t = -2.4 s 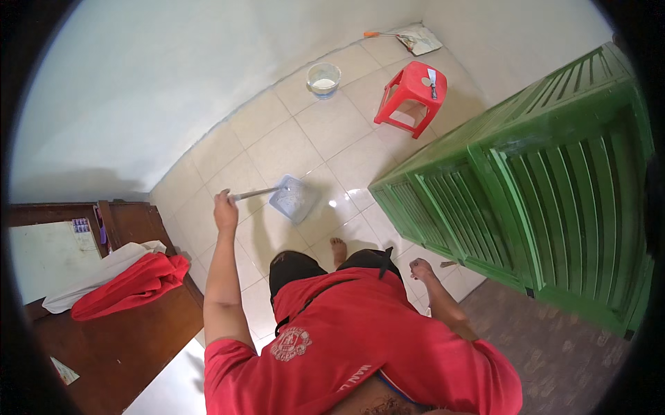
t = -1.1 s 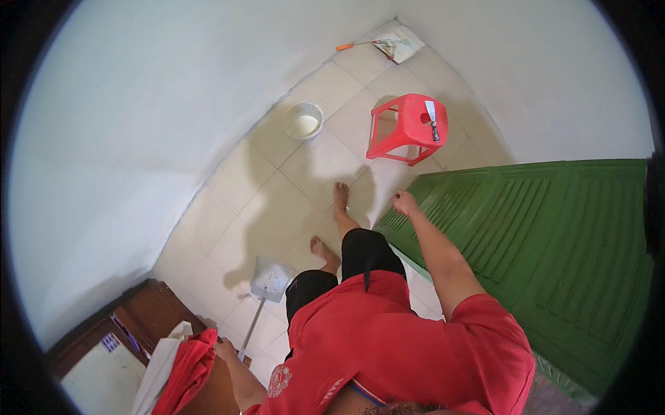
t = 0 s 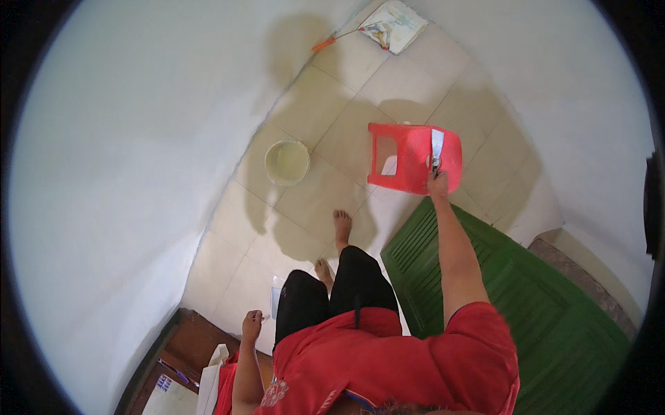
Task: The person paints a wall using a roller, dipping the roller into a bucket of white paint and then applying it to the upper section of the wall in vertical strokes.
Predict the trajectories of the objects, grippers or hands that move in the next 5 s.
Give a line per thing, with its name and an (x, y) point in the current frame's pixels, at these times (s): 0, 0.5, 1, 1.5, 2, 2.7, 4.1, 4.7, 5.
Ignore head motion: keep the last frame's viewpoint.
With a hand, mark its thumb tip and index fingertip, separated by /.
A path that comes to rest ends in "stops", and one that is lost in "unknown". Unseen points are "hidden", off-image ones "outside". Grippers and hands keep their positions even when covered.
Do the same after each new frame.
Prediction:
black-handled putty knife: (436, 155) (400, 131) (389, 83) (409, 25) (409, 25) (409, 25) hidden hidden hidden
red plastic stool: (424, 160) (424, 160) (424, 160) (424, 160) (424, 160) (431, 151) (403, 276) (313, 317) (350, 375)
paint roller with orange handle: (350, 32) (350, 32) (350, 32) (350, 32) (358, 32) (368, 13) (287, 157) (280, 173) (298, 200)
left hand: (259, 312)/(259, 312) (251, 249)/(252, 251) (241, 201)/(241, 207) (306, 86)/(301, 89) (325, 62)/(320, 48) (330, 48)/(323, 46) (264, 263)/(255, 257) (252, 277)/(240, 274) (272, 299)/(260, 292)
right hand: (430, 171)/(436, 173) (401, 147)/(398, 150) (389, 96)/(384, 98) (399, 66)/(399, 69) (465, 175)/(462, 185) (412, 173)/(433, 182) (356, 244)/(384, 220) (307, 230)/(310, 202) (317, 245)/(322, 229)

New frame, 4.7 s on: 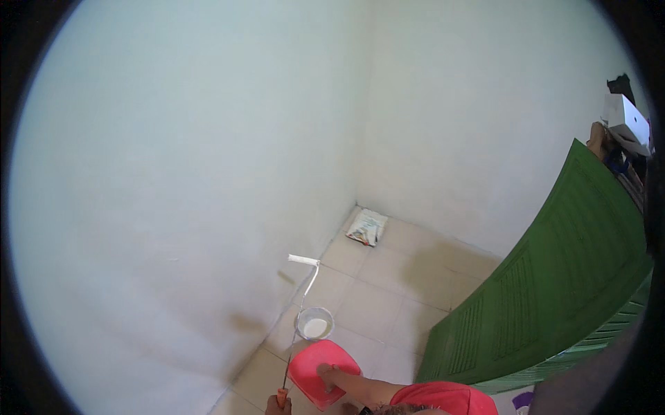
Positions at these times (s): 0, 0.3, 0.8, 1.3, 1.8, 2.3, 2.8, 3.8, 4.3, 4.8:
red plastic stool: (323, 371) (347, 383) outside outside outside outside outside (310, 381) (341, 366) (341, 366)
paint roller with orange handle: (295, 330) (301, 333) (327, 323) (358, 299) (394, 322) (393, 343) (372, 330) (350, 311) (365, 292) (366, 276)
left hand: (290, 398)/(281, 401) (306, 405)/(297, 406) (325, 396)/(317, 390) (322, 389)/(304, 367) (282, 393)/(283, 389) (267, 404)/(270, 406) (290, 410)/(287, 411) (288, 413)/(301, 410) (288, 414)/outside (310, 370)/(312, 369)
right hand: (322, 387)/(319, 371) (332, 392)/(332, 383) (335, 392)/(334, 388) (313, 382)/(317, 371) (384, 371)/(393, 369) (383, 393)/(392, 389) (357, 372)/(360, 375) (327, 334)/(332, 335) (343, 329)/(347, 327) (347, 330)/(353, 327)

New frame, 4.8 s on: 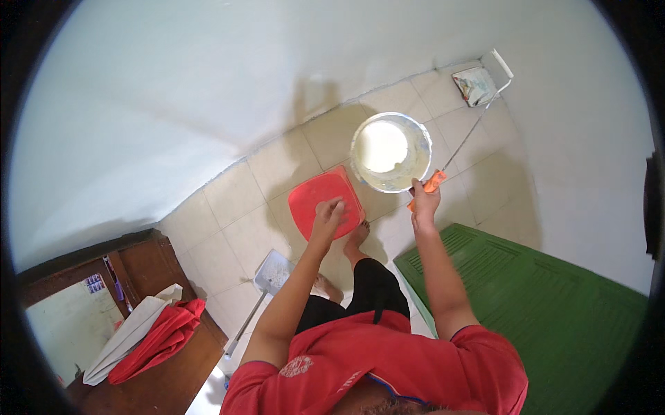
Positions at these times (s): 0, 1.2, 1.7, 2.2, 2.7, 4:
paint roller with orange handle: (471, 132) (495, 279) (364, 354) (307, 353) (297, 348) (367, 305)
small paint bucket: (391, 153) (292, 277) (239, 274) (240, 275) (238, 271) (200, 208)
left hand: (340, 204)/(342, 200) (283, 335)/(284, 325) (235, 315)/(239, 312) (235, 313)/(240, 307) (234, 308)/(239, 305) (196, 286)/(203, 269)
right hand: (414, 179)/(423, 181) (481, 336)/(483, 322) (461, 383)/(463, 373) (387, 375)/(377, 364) (371, 373)/(361, 360) (479, 335)/(467, 315)

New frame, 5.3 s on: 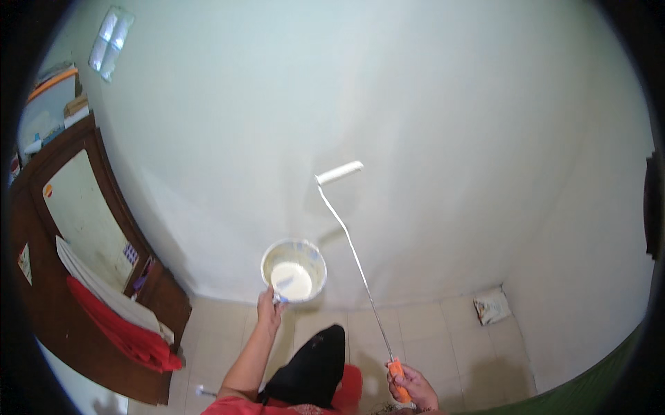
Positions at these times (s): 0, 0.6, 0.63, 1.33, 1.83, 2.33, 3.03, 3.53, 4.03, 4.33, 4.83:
paint roller with orange handle: (363, 277) (392, 191) (392, 187) (481, 2) outside hidden hidden hidden hidden hidden hidden
small paint bucket: (293, 272) (317, 271) (317, 271) (306, 259) (275, 240) (253, 227) (256, 236) (250, 228) (251, 225) (243, 234) (242, 236)
left hand: (271, 286)/(275, 287) (293, 281)/(297, 282) (292, 281)/(297, 283) (276, 268)/(279, 275) (253, 264)/(255, 264) (223, 245)/(232, 256) (231, 259)/(236, 265) (218, 246)/(228, 257) (219, 244)/(230, 255) (214, 249)/(224, 259) (215, 257)/(224, 266)
right hand: (397, 374)/(391, 364) (402, 312)/(406, 296) (402, 304)/(406, 289) (477, 120)/(487, 114) outside outside unknown

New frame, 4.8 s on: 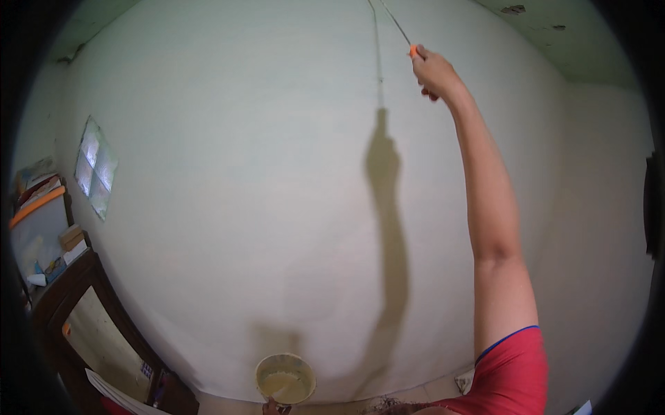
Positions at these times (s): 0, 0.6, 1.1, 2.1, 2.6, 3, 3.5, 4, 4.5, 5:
paint roller with orange handle: (395, 21) (406, 58) (383, 37) (409, 66) (410, 11) (416, 64) (417, 29) (424, 91) (346, 266) (310, 349)
small paint bucket: (285, 380) (279, 382) (278, 379) (277, 377) (284, 376) (286, 373) (289, 365) (285, 356) (247, 332) (233, 336)
left hand: (273, 397)/(276, 399) (270, 405)/(268, 402) (268, 400)/(271, 398) (274, 397)/(271, 393) (277, 395)/(278, 393) (273, 394)/(277, 393) (275, 385)/(280, 384) (267, 375)/(270, 378) (231, 355)/(237, 359) (221, 360)/(227, 363)
right hand: (415, 52)/(416, 58) (434, 113)/(434, 103) (406, 82)/(406, 78) (440, 125)/(439, 115) (422, 28)/(424, 29) (441, 108)/(442, 108) (431, 49)/(433, 46) (455, 158)/(455, 144) (458, 306)/(450, 289) (409, 344)/(396, 335)

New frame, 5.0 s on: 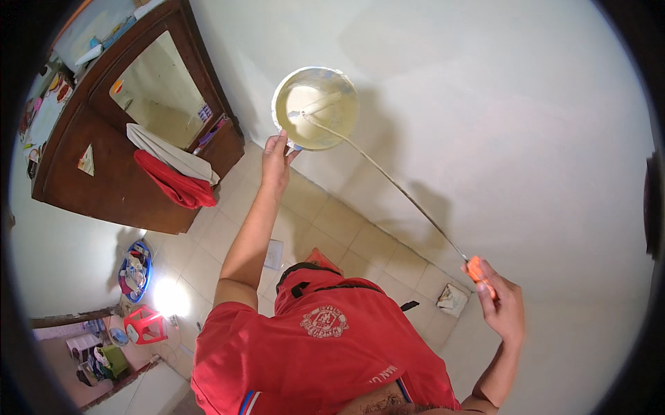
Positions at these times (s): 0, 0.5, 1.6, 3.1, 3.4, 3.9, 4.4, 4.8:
paint roller with orange handle: (395, 185) (356, 163) (370, 184) hidden hidden hidden hidden hidden
small paint bucket: (315, 108) (324, 115) (330, 121) (331, 124) (332, 128) (316, 133) (320, 132) (302, 148)
left hand: (283, 131)/(288, 137) (291, 141)/(297, 145) (299, 147)/(302, 146) (301, 142)/(304, 144) (306, 147)/(307, 148) (292, 155)/(293, 154) (294, 154)/(295, 155) (278, 175)/(282, 173)
right hand: (481, 282)/(483, 260) (416, 240)/(418, 217) (416, 246)/(417, 228) unknown

